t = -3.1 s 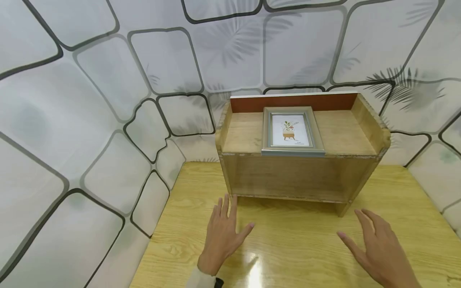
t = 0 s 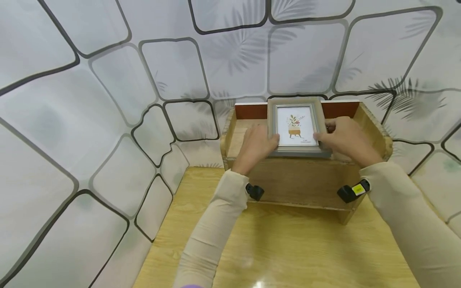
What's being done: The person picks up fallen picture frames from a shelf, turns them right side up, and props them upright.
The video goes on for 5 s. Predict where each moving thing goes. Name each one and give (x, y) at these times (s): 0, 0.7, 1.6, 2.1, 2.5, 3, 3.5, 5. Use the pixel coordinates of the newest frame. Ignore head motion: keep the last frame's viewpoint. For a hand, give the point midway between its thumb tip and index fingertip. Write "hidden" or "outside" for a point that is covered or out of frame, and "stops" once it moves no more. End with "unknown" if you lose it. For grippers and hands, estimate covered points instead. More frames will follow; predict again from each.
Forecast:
silver picture frame with plant print: (295, 126) (302, 109) (307, 107) stops
left hand: (273, 138) (277, 118) (279, 116) (278, 118) (279, 116) (280, 115) (280, 119) (289, 126)
right hand: (316, 131) (323, 117) (329, 114) (330, 115) (346, 97) (297, 69) (286, 81) (292, 83)

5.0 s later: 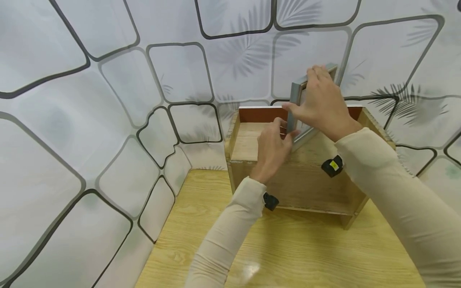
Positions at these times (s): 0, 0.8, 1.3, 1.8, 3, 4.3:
silver picture frame with plant print: (310, 110) (309, 111) (308, 112) (310, 113) (297, 113) (294, 113)
left hand: (293, 129) (292, 134) (296, 137) (296, 142) (272, 138) (282, 134)
right hand: (296, 88) (303, 89) (302, 90) (303, 90) (281, 93) (280, 70)

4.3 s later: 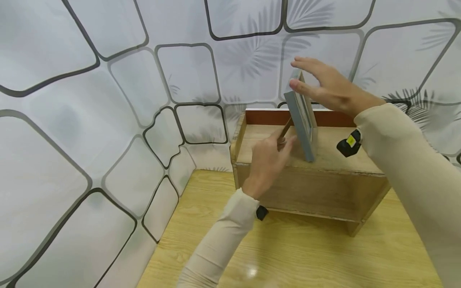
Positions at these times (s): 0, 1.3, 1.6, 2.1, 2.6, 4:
silver picture frame with plant print: (303, 117) (303, 118) (306, 117) (312, 117) (314, 116) (318, 114)
left hand: (290, 138) (308, 138) (306, 140) (304, 139) (299, 134) (290, 123)
right hand: (290, 72) (298, 76) (302, 77) (311, 77) (316, 77) (336, 73)

